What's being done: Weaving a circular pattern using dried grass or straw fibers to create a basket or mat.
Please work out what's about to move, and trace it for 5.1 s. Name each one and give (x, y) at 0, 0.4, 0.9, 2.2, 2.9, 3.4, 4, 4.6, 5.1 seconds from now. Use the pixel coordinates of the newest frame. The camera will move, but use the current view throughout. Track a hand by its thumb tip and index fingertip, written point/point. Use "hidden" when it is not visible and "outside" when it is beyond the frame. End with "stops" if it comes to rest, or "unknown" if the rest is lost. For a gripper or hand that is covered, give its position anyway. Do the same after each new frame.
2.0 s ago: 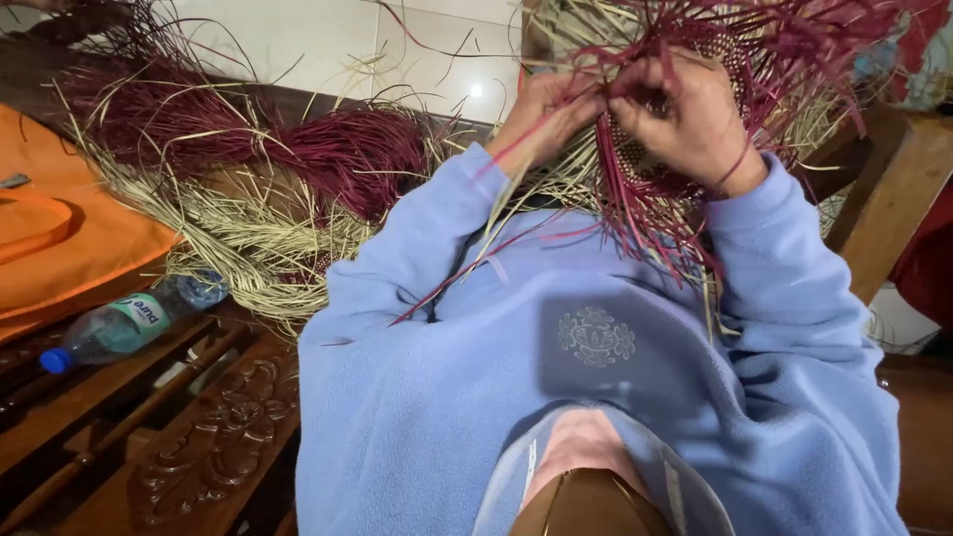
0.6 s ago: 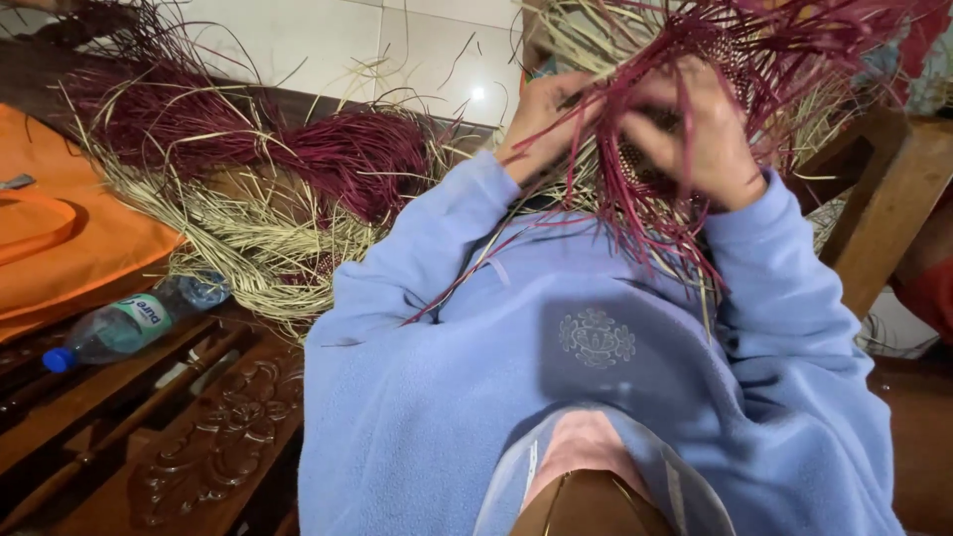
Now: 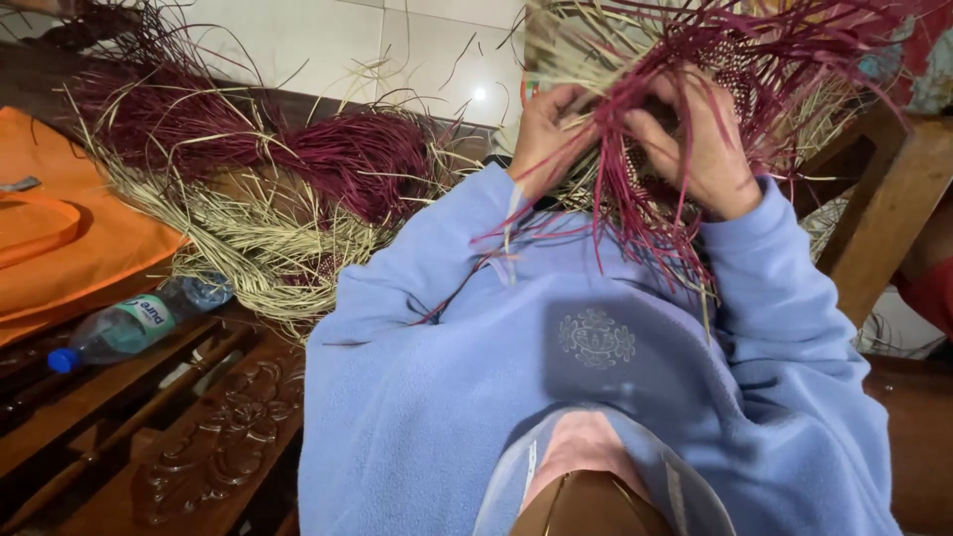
left hand: (607, 120)/(602, 104) (611, 113)/(616, 98) (597, 120)/(596, 105) (582, 95)/(578, 101) (600, 108)/(604, 102) (600, 119)/(606, 117) (594, 116)/(603, 115) (597, 107)/(598, 112) (600, 109)/(591, 111)
right hand: (628, 118)/(646, 102) (620, 112)/(650, 115) (529, 199)/(520, 179) (618, 136)/(630, 95) (624, 139)/(629, 104) (626, 115)/(628, 105) (615, 99)/(623, 89) (616, 116)/(611, 108) (615, 91)/(626, 78)

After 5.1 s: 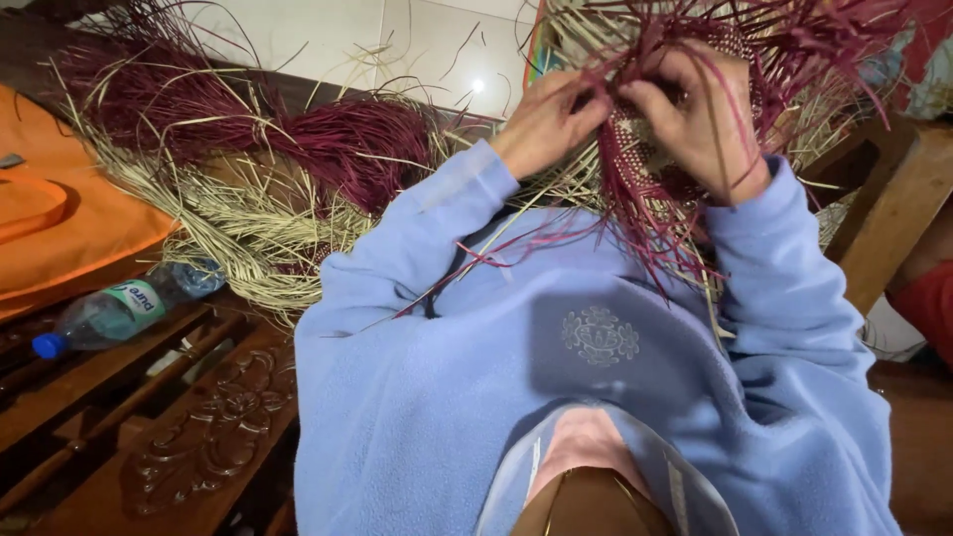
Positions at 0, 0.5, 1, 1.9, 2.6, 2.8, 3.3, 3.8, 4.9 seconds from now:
left hand: (608, 104)/(598, 106) (603, 95)/(602, 102) (604, 103)/(609, 75) (613, 104)/(600, 104) (610, 113)/(606, 94) (607, 117)/(605, 96) (608, 110)/(610, 91) (589, 106)/(576, 109) (598, 110)/(610, 95)
right hand: (626, 87)/(638, 74) (619, 116)/(620, 100) (626, 80)/(634, 72) (609, 163)/(616, 158) (627, 102)/(635, 74) (630, 102)/(637, 84) (568, 133)/(575, 123) (528, 215)/(524, 197) (616, 89)/(623, 77)

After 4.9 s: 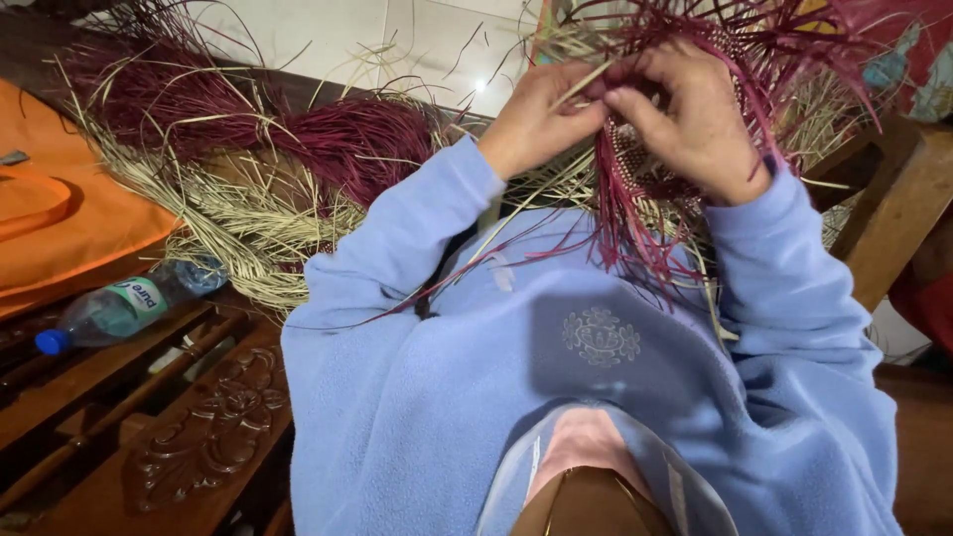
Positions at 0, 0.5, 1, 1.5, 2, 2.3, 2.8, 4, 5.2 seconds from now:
left hand: (599, 115)/(612, 100) (603, 103)/(603, 105) (596, 96)/(605, 85) (592, 95)/(596, 98) (606, 98)/(609, 99) (600, 98)/(615, 78) (595, 108)/(600, 96) (596, 97)/(601, 81) (599, 107)/(593, 112)
right hand: (617, 94)/(624, 82) (626, 105)/(624, 87) (622, 85)/(626, 72) (621, 103)/(625, 95) (619, 95)/(635, 89) (612, 103)/(632, 91) (570, 229)/(586, 219) (825, 228)/(859, 199) (724, 40)/(736, 34)

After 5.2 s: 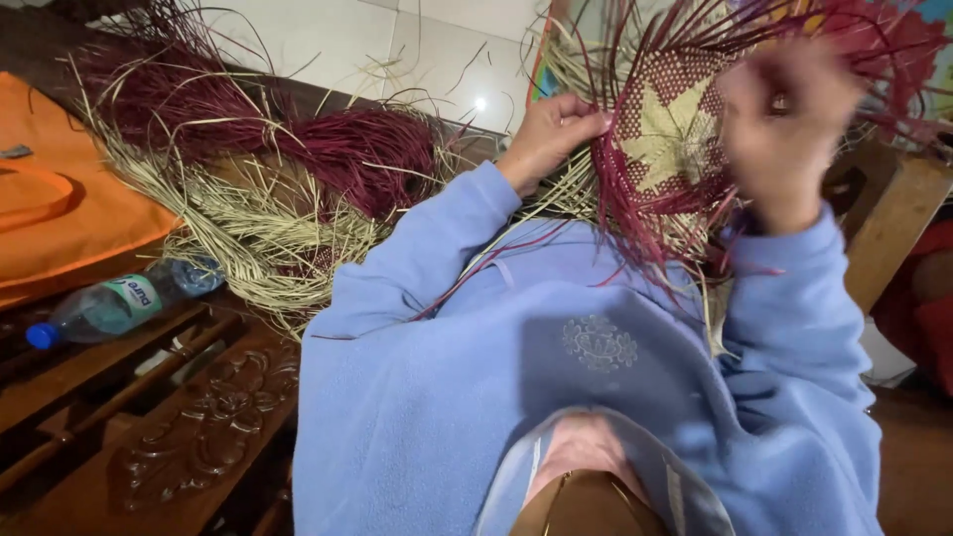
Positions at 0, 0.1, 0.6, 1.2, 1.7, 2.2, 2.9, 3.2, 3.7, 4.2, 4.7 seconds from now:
maroon and cream woven straw mat: (673, 131) (676, 128) (675, 118) (679, 121) (680, 119) (681, 111) stops
left hand: (606, 123)/(599, 126) (605, 126)/(598, 128) (601, 119)/(600, 102) (591, 128)/(594, 109) (597, 119)/(598, 116) (587, 116)/(584, 119) (586, 112)/(592, 113) (593, 113)/(593, 121) (601, 115)/(599, 118) (589, 109)/(599, 116) (595, 104)/(600, 107)
right hand: (731, 66)/(743, 61) (655, 119)/(664, 118) (623, 112)/(618, 93) (579, 148)/(576, 134) (531, 202)/(534, 193) (557, 183)/(545, 175) (611, 116)/(617, 106) (615, 120)/(612, 106) (628, 113)/(623, 101) (620, 107)/(621, 97) (612, 120)/(616, 111)

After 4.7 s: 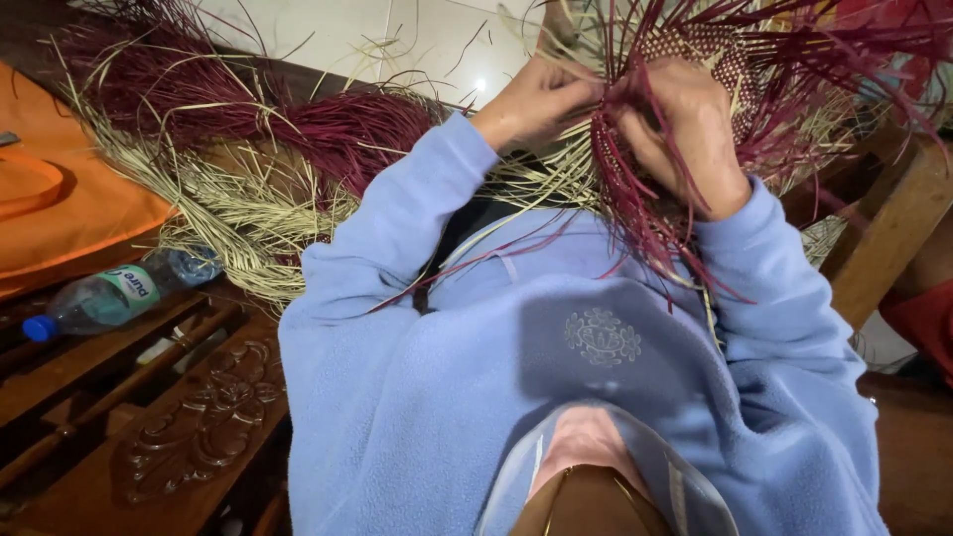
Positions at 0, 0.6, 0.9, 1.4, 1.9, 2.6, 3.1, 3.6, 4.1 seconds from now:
maroon and cream woven straw mat: (677, 104) (679, 108) (678, 110) (683, 108) (686, 110) (684, 114) (687, 108) (663, 94) (662, 88)
left hand: (598, 98)/(603, 101) (593, 105)/(604, 103) (596, 104)/(600, 90) (603, 101)/(611, 92) (614, 110)/(614, 108) (611, 109)/(615, 92) (613, 107)/(616, 104) (599, 84)/(606, 93) (600, 83)/(602, 85)
right hand: (616, 113)/(620, 104) (619, 96)/(621, 81) (625, 99)/(635, 87) (626, 103)/(635, 89) (634, 75)/(632, 64) (631, 95)/(643, 72) (629, 77)/(643, 74) (592, 170)/(624, 130) (596, 148)/(606, 102)

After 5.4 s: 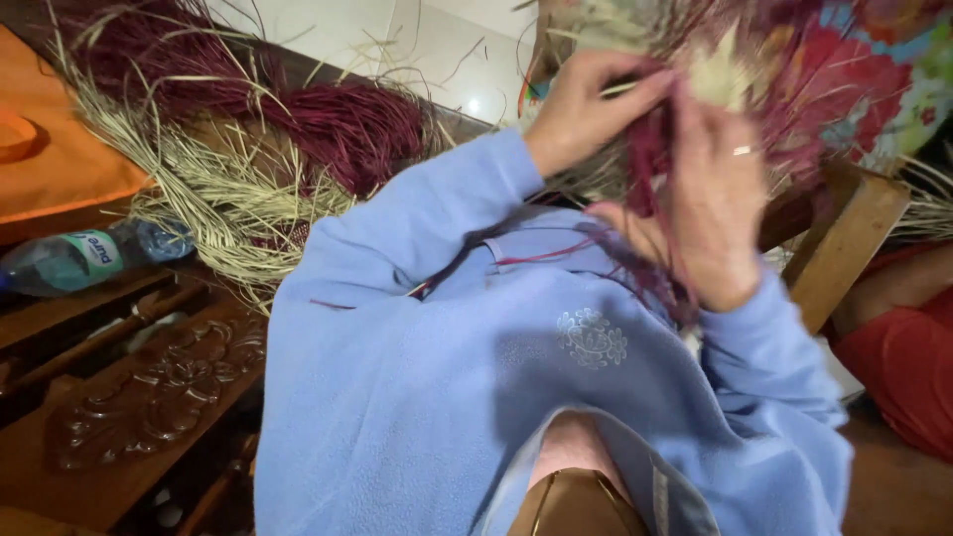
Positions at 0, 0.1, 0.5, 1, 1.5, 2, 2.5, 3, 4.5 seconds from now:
maroon and cream woven straw mat: (715, 77) (792, 22) (911, 15) (695, 101) (690, 87) (684, 86) (684, 99) (708, 111) (741, 105)
single cream straw strand: hidden hidden hidden hidden hidden hidden hidden (435, 162) (501, 168)
left hand: (664, 86)/(671, 79) (730, 46)/(738, 17) (732, 66)/(752, 64) (639, 115)/(624, 120) (632, 120)/(618, 125) (574, 165)/(573, 147) (368, 144)/(368, 142) (336, 118)/(334, 105) (409, 163)/(408, 166)
right hand: (583, 202)/(687, 79) (639, 165)/(760, 42) (812, 180)/(807, 93) (653, 217)/(637, 188) (614, 174)/(615, 165) (621, 170)/(618, 165) (634, 177)/(632, 163) (661, 190)/(659, 162) (603, 182)/(603, 182)

